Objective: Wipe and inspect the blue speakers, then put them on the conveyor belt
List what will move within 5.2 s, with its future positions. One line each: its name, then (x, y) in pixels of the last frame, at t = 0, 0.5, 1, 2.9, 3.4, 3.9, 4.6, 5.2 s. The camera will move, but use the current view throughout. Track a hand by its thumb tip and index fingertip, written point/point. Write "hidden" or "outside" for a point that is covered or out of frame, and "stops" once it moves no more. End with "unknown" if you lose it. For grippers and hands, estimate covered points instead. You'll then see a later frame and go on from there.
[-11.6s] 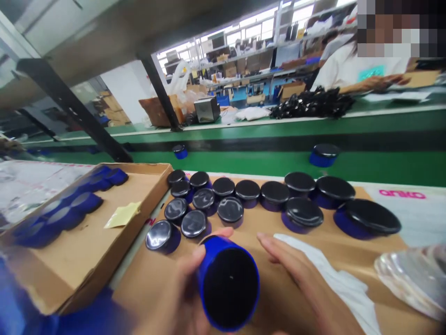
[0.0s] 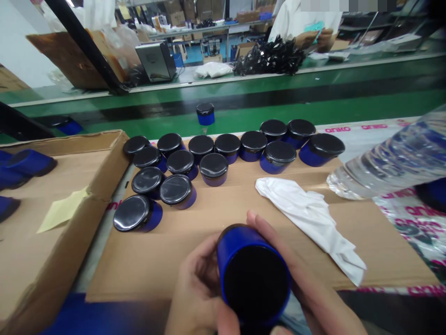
blue speaker with black top: (252, 274) (255, 274) (257, 274) (225, 105) (221, 94) stops
blue speaker with black top: (205, 114) (205, 114) (205, 114) (205, 114) (198, 94) (273, 218) (267, 204) (268, 204)

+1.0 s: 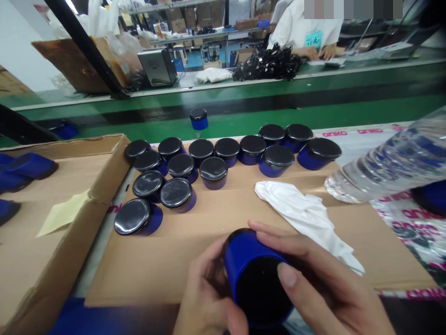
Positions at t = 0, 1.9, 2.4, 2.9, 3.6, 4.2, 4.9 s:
blue speaker with black top: (256, 277) (224, 110) (220, 100) stops
blue speaker with black top: (199, 118) (199, 118) (198, 100) (269, 221) (265, 208) (267, 208) (276, 207)
left hand: (251, 320)/(246, 232) (219, 104)/(213, 101) (209, 98)/(203, 90) (248, 184)/(251, 178) (232, 184)/(246, 178) (235, 180)/(246, 173) (255, 189)/(259, 175)

